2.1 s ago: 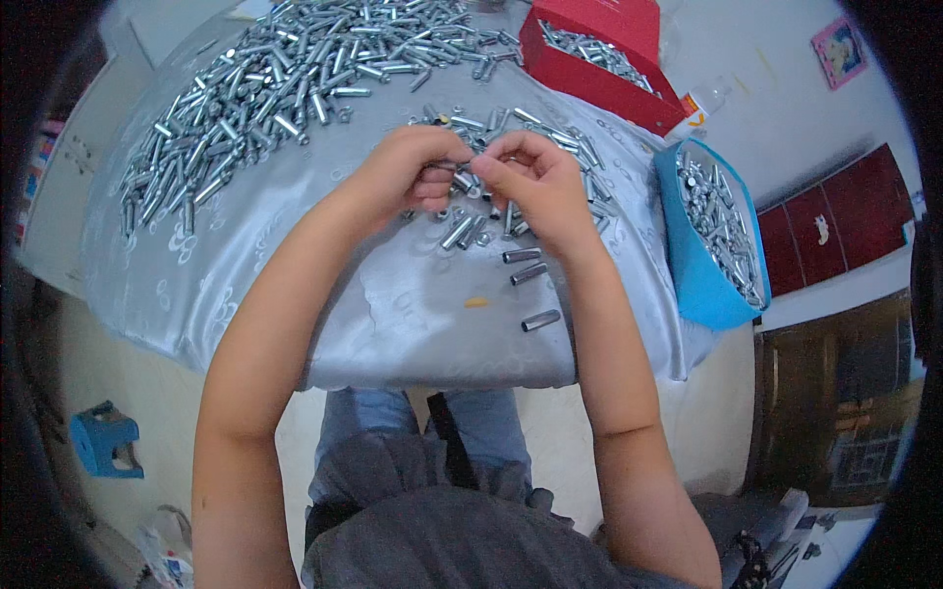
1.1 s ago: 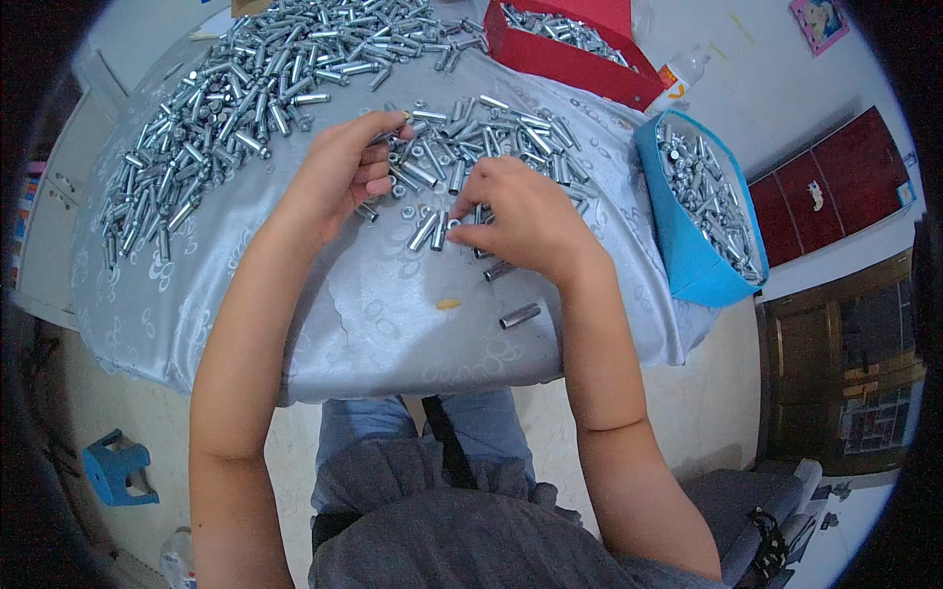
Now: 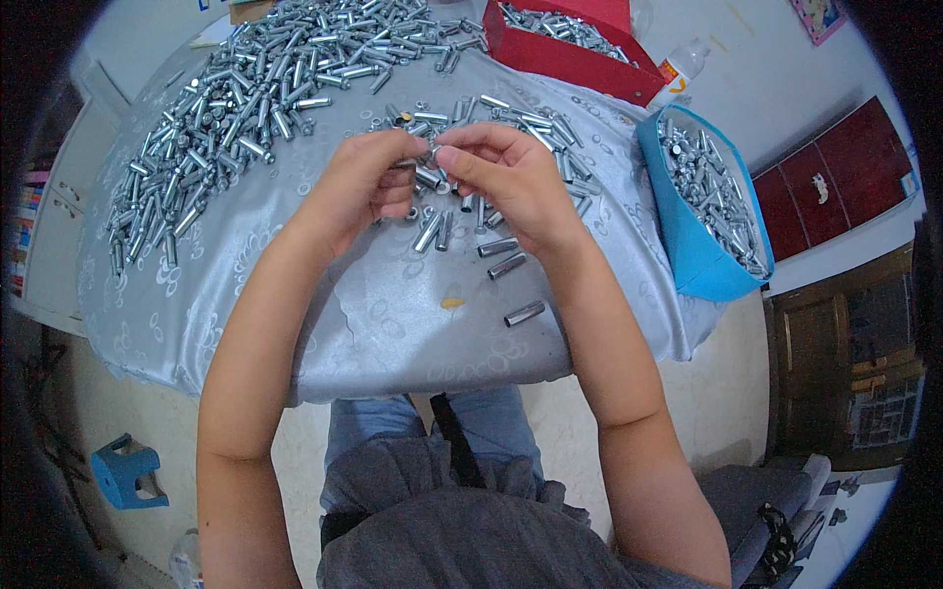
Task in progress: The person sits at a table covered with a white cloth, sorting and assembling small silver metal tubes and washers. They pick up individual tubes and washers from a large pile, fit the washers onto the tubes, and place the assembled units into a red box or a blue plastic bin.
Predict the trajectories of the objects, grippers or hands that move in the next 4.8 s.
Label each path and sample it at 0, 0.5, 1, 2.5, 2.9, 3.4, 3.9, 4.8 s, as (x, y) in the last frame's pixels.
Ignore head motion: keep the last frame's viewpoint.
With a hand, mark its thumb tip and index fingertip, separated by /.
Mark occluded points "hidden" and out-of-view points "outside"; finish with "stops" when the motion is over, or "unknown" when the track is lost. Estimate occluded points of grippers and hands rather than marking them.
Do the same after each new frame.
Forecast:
silver expansion bolt assembly: (414, 158) (420, 166) (418, 164) (423, 176) (420, 169) hidden hidden hidden
small silver nut: (436, 152) (435, 168) (432, 168) (430, 179) hidden hidden hidden hidden
left hand: (416, 139)/(411, 159) (427, 128)/(425, 154) (423, 124)/(425, 150) (427, 125)/(426, 157) (424, 118)/(428, 142) (274, 1)/outside (306, 89)/(307, 85) (316, 79)/(313, 67)
right hand: (442, 158)/(435, 143) (446, 160)/(429, 153) (446, 161)/(426, 148) (441, 190)/(451, 155) (432, 179)/(451, 170) (454, 143)/(454, 149) (450, 157)/(452, 159) (448, 158)/(450, 166)

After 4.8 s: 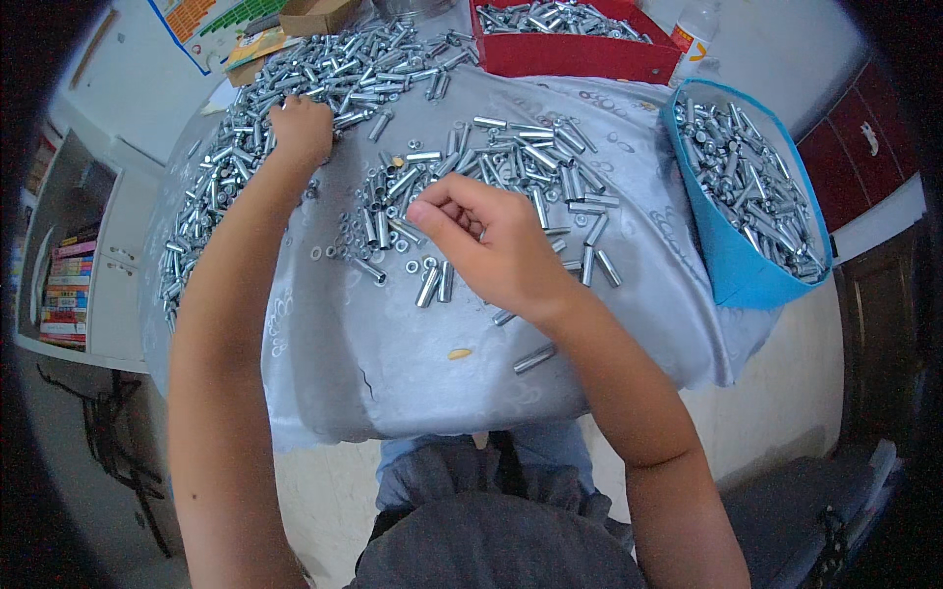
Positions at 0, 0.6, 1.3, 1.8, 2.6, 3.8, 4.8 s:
left hand: (317, 131)/(313, 119) (277, 78)/(262, 86) (323, 116)/(322, 115) (319, 123)/(319, 115) (277, 81)/(283, 98) (311, 155)/(288, 153) (319, 131)/(292, 125)

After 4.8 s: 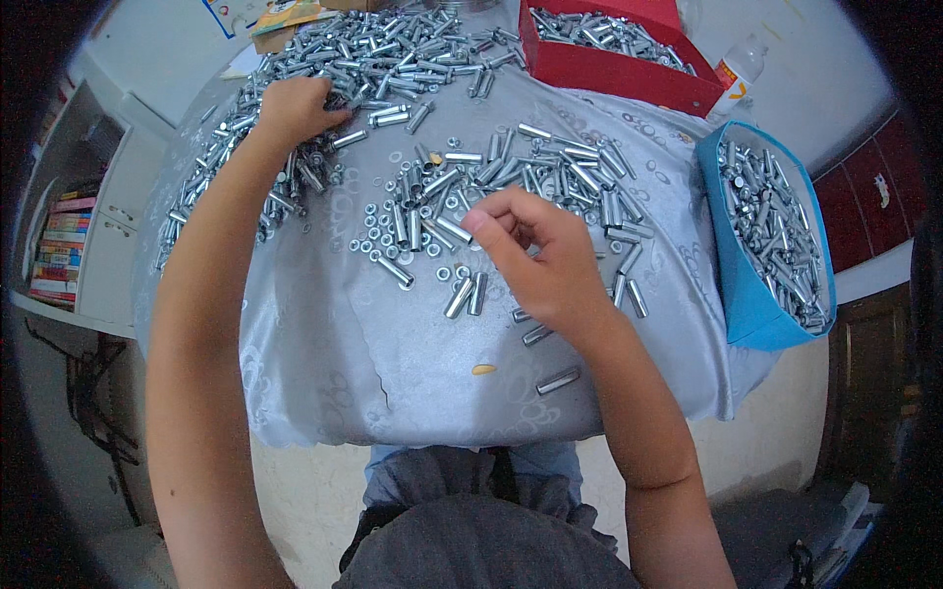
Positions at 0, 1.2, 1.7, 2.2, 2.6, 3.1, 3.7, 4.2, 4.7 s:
silver metal tube: (558, 380) (558, 380) (558, 380) (558, 380) (558, 380) (558, 380) (565, 322) (445, 191) (455, 195)
silver threaded bolt: hidden hidden hidden hidden hidden (520, 260) (541, 183) (523, 183) (530, 186)
left hand: (347, 112)/(319, 102) (323, 68)/(308, 85) (399, 83)/(387, 110) (431, 165)/(421, 114) (383, 231)/(421, 200) (421, 236)/(425, 210) (549, 334)/(537, 313) (446, 204)/(439, 188) (453, 213)/(443, 192)
right hand: (473, 225)/(477, 226) (466, 229)/(472, 233) (502, 187)/(496, 196) (528, 167)/(530, 166) (540, 264)/(514, 239) (523, 277)/(505, 265) (535, 179)/(523, 160) (510, 199)/(500, 179) (515, 192)/(506, 174)

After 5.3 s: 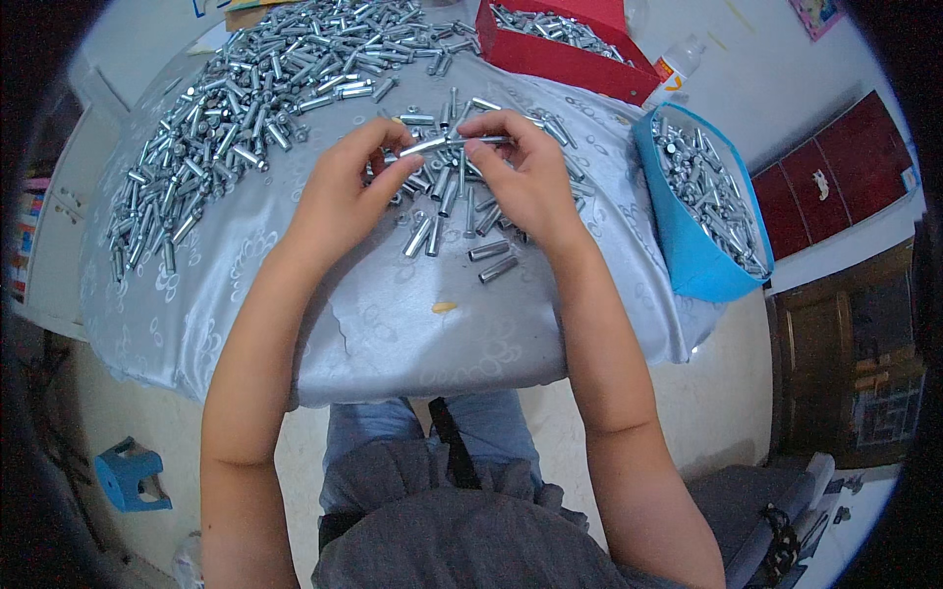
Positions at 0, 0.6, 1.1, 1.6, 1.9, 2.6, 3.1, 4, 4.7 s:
silver metal tube: (421, 147) (422, 155) (407, 180) (406, 186) (379, 188) (421, 194) (426, 188) (422, 183) (414, 174)
silver threaded bolt: (480, 140) (473, 148) (439, 166) (421, 174) (398, 171) (448, 177) (450, 169) (445, 163) (440, 152)
left hand: (415, 165)/(407, 146) (418, 172)/(410, 149) (432, 181)/(432, 157) (426, 185)/(422, 167) (403, 181)/(388, 181) (437, 196)/(408, 194) (446, 187)/(412, 187) (434, 178)/(409, 182) (430, 172)/(404, 177)
right hand: (470, 148)/(465, 130) (458, 152)/(452, 137) (416, 154)/(398, 150) (438, 141)/(388, 155) (474, 114)/(416, 136) (606, 109)/(607, 111) (611, 109)/(612, 111) (521, 93)/(517, 89) (521, 101)/(517, 97)

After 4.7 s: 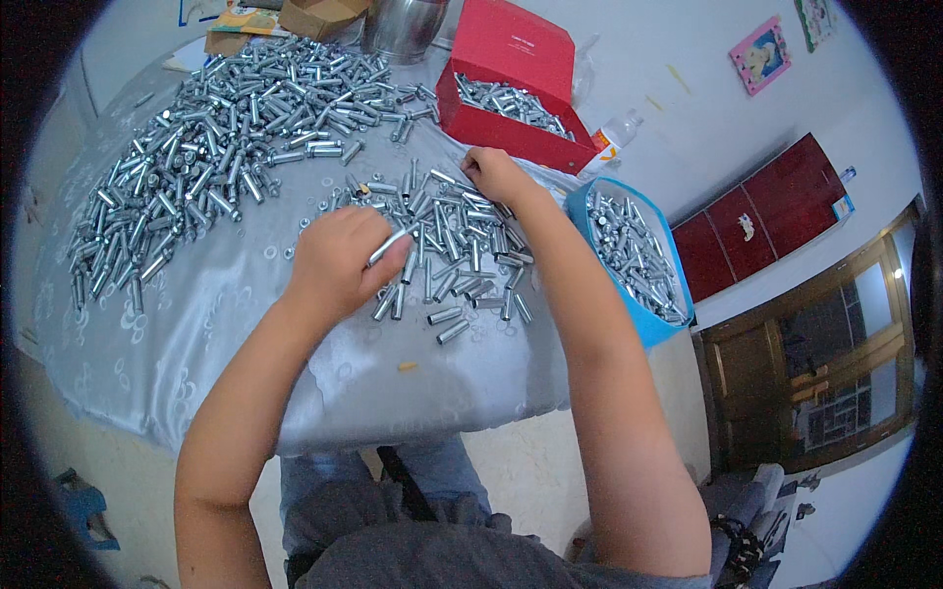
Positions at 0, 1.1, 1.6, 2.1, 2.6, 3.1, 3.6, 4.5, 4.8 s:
silver metal tube: (386, 246) (386, 247) (387, 246) (395, 248) (395, 249) (391, 247) (363, 225) (374, 233) (367, 233)
silver threaded bolt: (410, 228) (408, 231) (410, 229) (418, 230) (415, 231) (413, 229) (405, 229) (391, 228) (386, 227)
small silver washer: hidden hidden hidden hidden hidden hidden (490, 148) (402, 226) (397, 224)
left hand: (400, 246)/(377, 247) (404, 244)/(378, 246) (404, 242)/(380, 246) (402, 244)/(382, 245) (407, 249)/(383, 246) (406, 246)/(382, 245) (387, 212)/(367, 227) (368, 214)/(355, 246) (366, 215)/(343, 250)
right hand: (469, 171)/(466, 166) (489, 197)/(488, 190) (497, 188)/(491, 187) (493, 167)/(490, 158) (475, 157)/(481, 154) (477, 154)/(484, 154) (477, 147)/(478, 143) (407, 228)/(399, 219) (407, 230)/(400, 224)

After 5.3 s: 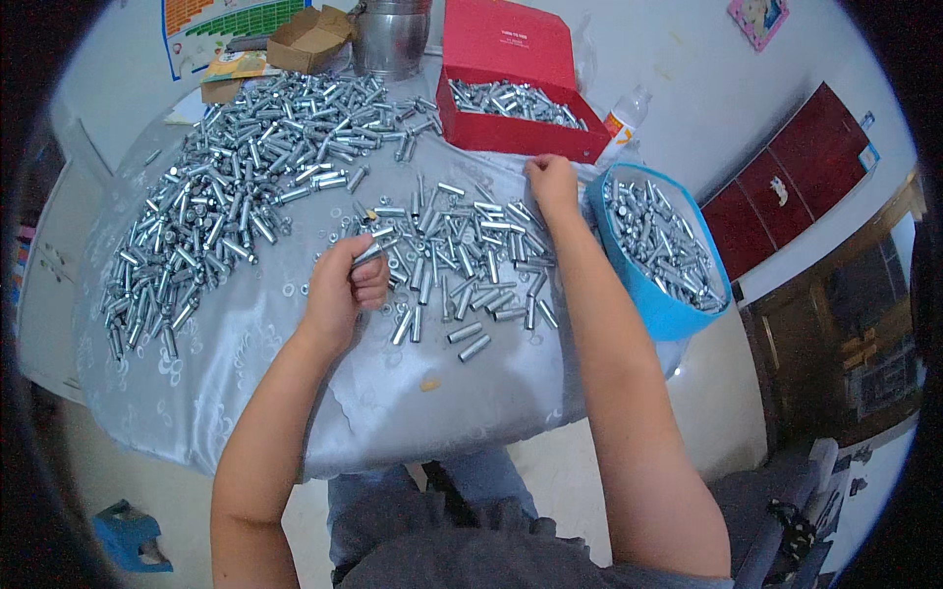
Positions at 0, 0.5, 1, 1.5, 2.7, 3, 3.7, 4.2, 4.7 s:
silver metal tube: (371, 250) (339, 238) (339, 227) (341, 234) (379, 260) (380, 264) (384, 261) (332, 238) (351, 246)
silver threaded bolt: (389, 241) (357, 224) (357, 214) (358, 223) (399, 253) (399, 258) (397, 255) (345, 227) (365, 237)
small silver washer: hidden hidden (531, 168) hidden (410, 251) (409, 256) (401, 254) hidden hidden
left hand: (361, 233)/(348, 278) (335, 217)/(325, 263) (330, 209)/(324, 256) (334, 217)/(324, 262) (373, 240)/(357, 277) (377, 243)/(356, 282) (391, 228)/(395, 270) (341, 210)/(353, 231) (360, 225)/(368, 248)
right hand: (524, 164)/(527, 162) (530, 176)/(536, 171) (527, 167)/(531, 165) (454, 251)/(449, 234) (411, 255)/(409, 255) (410, 258)/(409, 257) (410, 264)/(412, 249) (390, 306)/(397, 292) (399, 282)/(401, 265)

